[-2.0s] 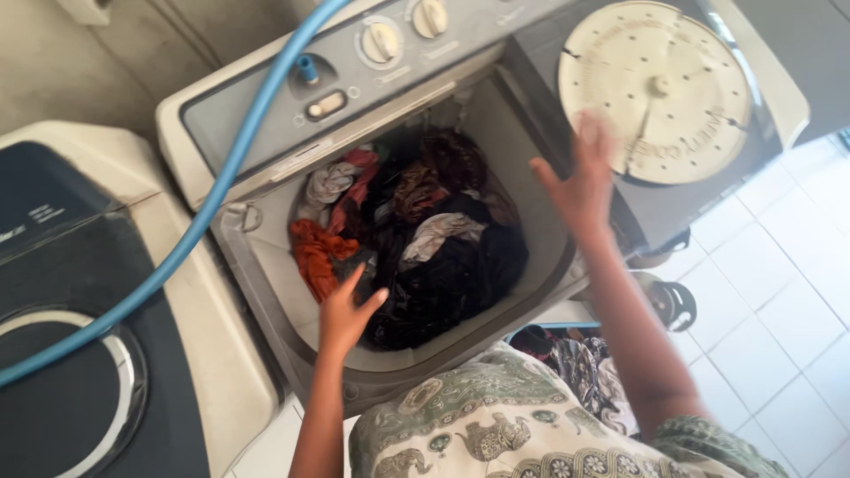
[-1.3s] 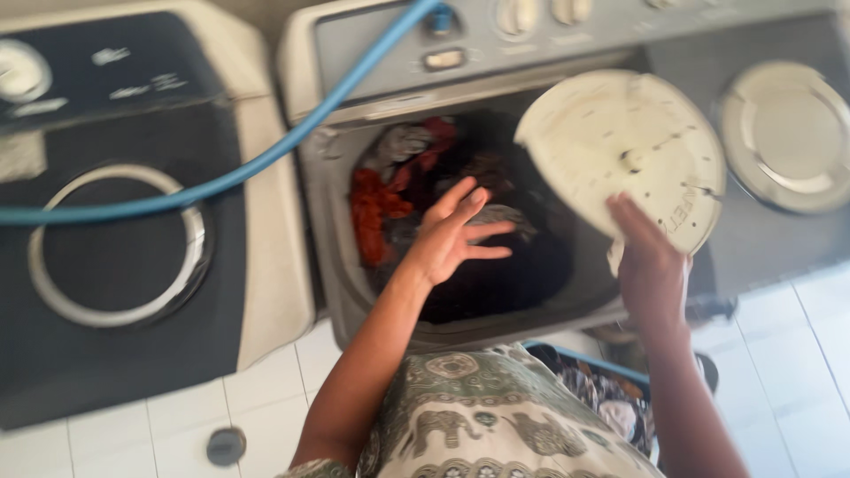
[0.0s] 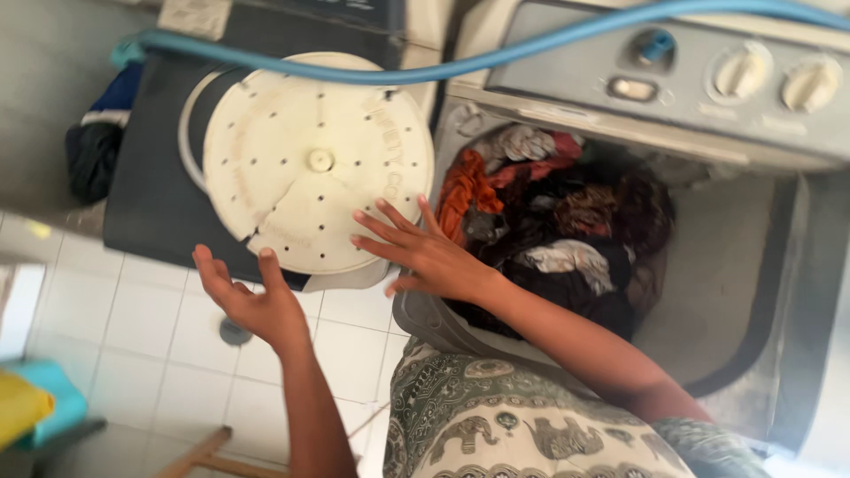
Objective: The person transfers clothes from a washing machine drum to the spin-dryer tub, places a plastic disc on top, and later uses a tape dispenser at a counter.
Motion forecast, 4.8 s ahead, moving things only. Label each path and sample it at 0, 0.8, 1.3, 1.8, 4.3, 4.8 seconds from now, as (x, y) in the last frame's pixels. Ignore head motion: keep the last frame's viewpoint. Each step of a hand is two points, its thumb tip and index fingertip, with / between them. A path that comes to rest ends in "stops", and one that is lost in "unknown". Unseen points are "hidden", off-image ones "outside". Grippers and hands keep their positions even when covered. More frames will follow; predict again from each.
gray outer spin-dryer lid: (830, 305) (830, 305) (830, 305) (847, 340) outside outside
left hand: (269, 258)/(204, 253) (576, 266)/(579, 227) (634, 316)/(646, 285) (795, 436)/(833, 391) outside outside
right hand: (398, 296)/(360, 240) (831, 351)/outside (794, 350)/(815, 343) outside unknown

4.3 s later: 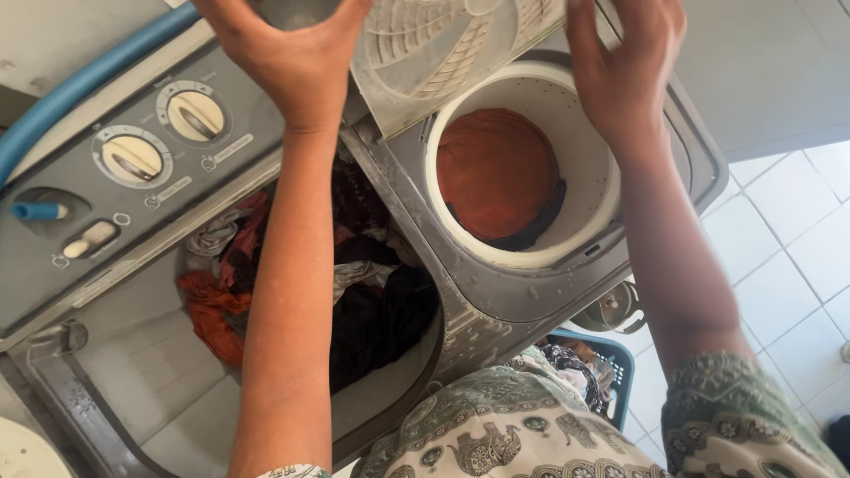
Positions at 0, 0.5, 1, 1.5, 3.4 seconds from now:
gray outer spin-dryer lid: (292, 13) (275, 7) outside outside (241, 15)
translucent ribbed inner lid: hidden (437, 46) (429, 41) (456, 23) (368, 1)
orange, brown and red clothes bundle: (497, 173) (497, 173) (497, 173) (499, 172) (524, 143)
left hand: outside (329, 3)/outside outside (331, 23)/outside (259, 0)/outside

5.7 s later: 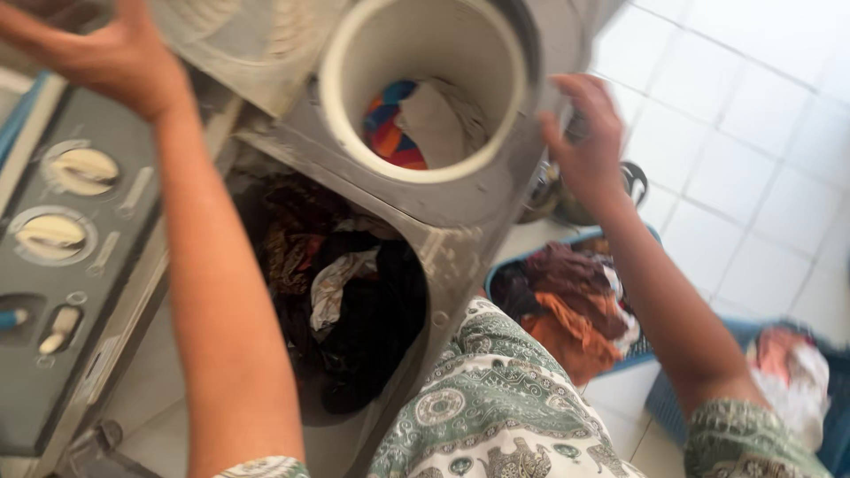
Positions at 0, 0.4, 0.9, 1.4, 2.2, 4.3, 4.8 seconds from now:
gray outer spin-dryer lid: (66, 16) outside (50, 229) hidden hidden hidden hidden
translucent ribbed inner lid: (246, 33) outside (227, 64) (220, 102) (209, 104) hidden hidden
colorful striped towel bunched with beige cloth: (414, 126) (409, 127) (410, 148) (413, 168) (414, 182) (573, 367) (570, 351)
left hand: outside/(3, 4) (117, 11)/outside (109, 207)/outside (110, 214)/(6, 254) (131, 191)/(36, 226) unknown
right hand: (548, 122)/(558, 87) (421, 128)/(392, 85) (404, 143)/(384, 101) (403, 169)/(400, 157) (414, 184)/(398, 156) (590, 388)/(634, 364) (575, 375)/(580, 359)

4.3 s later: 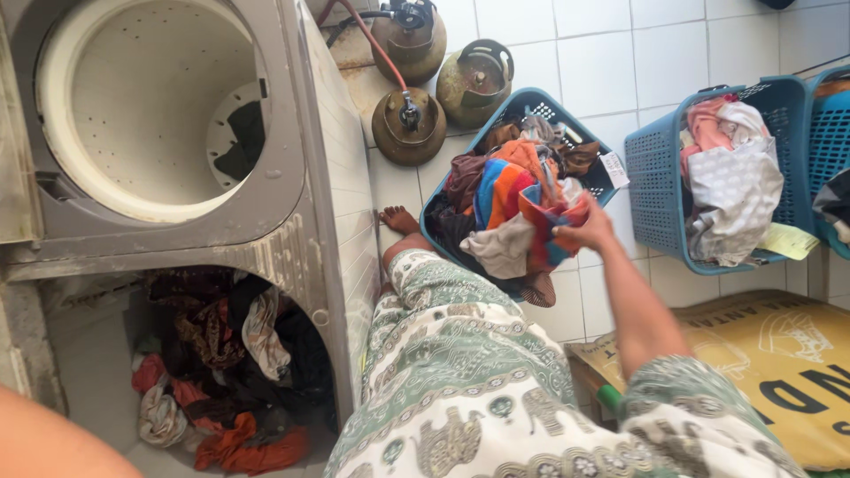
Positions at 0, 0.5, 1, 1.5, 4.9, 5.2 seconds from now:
colorful striped towel bunched with beige cloth: (521, 212) (478, 183) stops
small black cloth: (242, 141) (242, 141) (242, 141) (263, 113) hidden hidden
right hand: (548, 224)/(580, 181) (532, 221)/(532, 204) (361, 47)/(338, 17) (265, 113)/(225, 90) outside outside

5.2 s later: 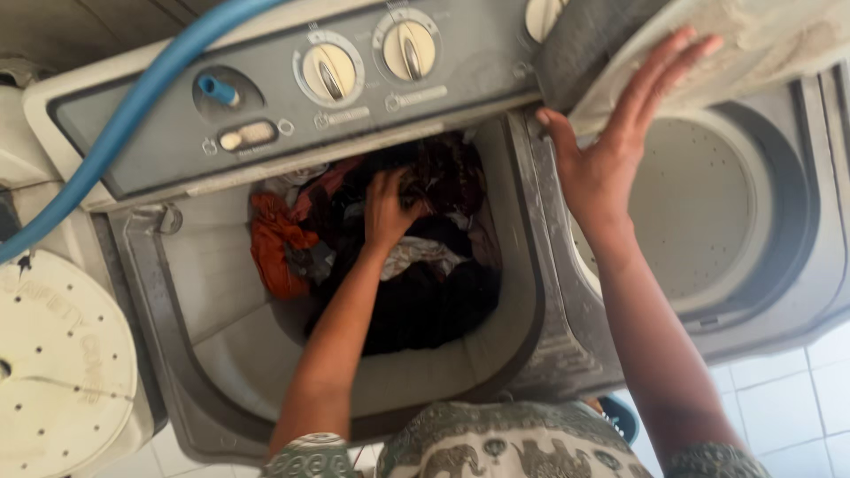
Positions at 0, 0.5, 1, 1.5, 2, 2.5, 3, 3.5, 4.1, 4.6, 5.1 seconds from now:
gray outer spin-dryer lid: (598, 46) outside (622, 1) (637, 19) stops
translucent ribbed inner lid: (724, 53) (696, 50) (680, 54) (767, 37) (787, 35) (771, 38) (749, 49) (769, 36) (769, 37) (757, 48) (749, 42)
maroon garment with gold pattern: (436, 179) (428, 179) (422, 226) (434, 259) (797, 255) (680, 209) (624, 186) (612, 177) (644, 231) (715, 196) (644, 253)
black and coral-pink clothes bunch: (332, 206) (332, 206) (332, 206) (332, 206) (332, 206) (332, 206) (478, 220) (490, 210) stops
left hand: (421, 200)/(404, 166) (459, 209)/(442, 156) (432, 252)/(418, 235) (447, 279)/(430, 238) (796, 347)/(764, 276) (655, 212)/(674, 189) (640, 216)/(607, 163) (666, 53)/(661, 35) (670, 56)/(663, 39) (669, 56)/(659, 47) (660, 65)/(649, 54)
right hand: (552, 129)/(665, 71) (549, 120)/(665, 64) (550, 126)/(666, 61) (593, 120)/(678, 42) (752, 103)/(769, 9) (747, 101)/(789, 6) (722, 90)/(783, 12) (608, 170)/(615, 151) (618, 231)/(634, 211) (719, 208)/(757, 172) (663, 246)/(672, 234)

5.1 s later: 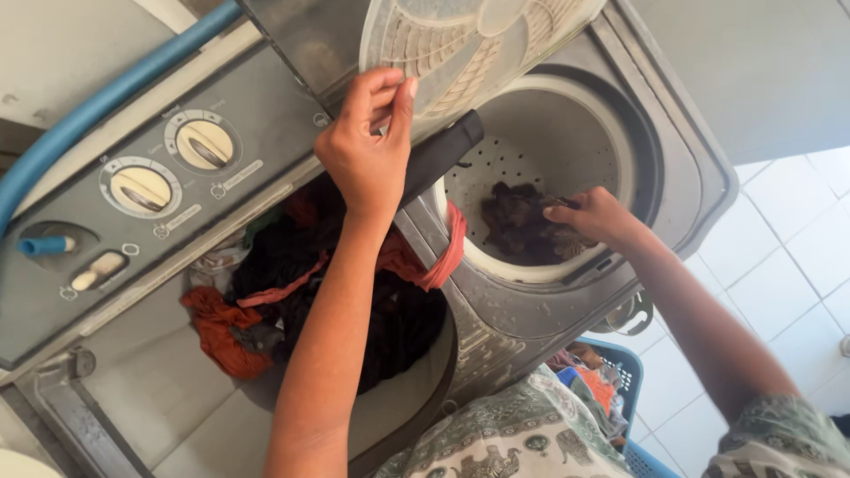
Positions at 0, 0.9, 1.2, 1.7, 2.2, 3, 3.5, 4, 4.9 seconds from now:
translucent ribbed inner lid: (471, 40) (478, 37) (471, 52) (475, 52) (487, 46) (501, 39) (488, 37) (491, 41) (495, 46)
maroon garment with gold pattern: (531, 223) (519, 203) (563, 195) (509, 188) stops
black and coral-pink clothes bunch: (325, 252) (325, 252) (325, 252) (325, 252) (321, 240) (340, 321) (428, 329) (436, 244) (424, 266)
left hand: (412, 81)/(398, 75) (417, 76)/(402, 70) (420, 81)/(406, 75) (430, 89)/(416, 77) (320, 238)/(298, 196) (356, 358)/(313, 327) (464, 352)/(436, 260) (499, 208)/(476, 169) (376, 248)/(394, 255)
right hand: (545, 212)/(556, 196) (530, 203)/(519, 199) (619, 181)/(591, 186) (570, 93)/(647, 18) unknown

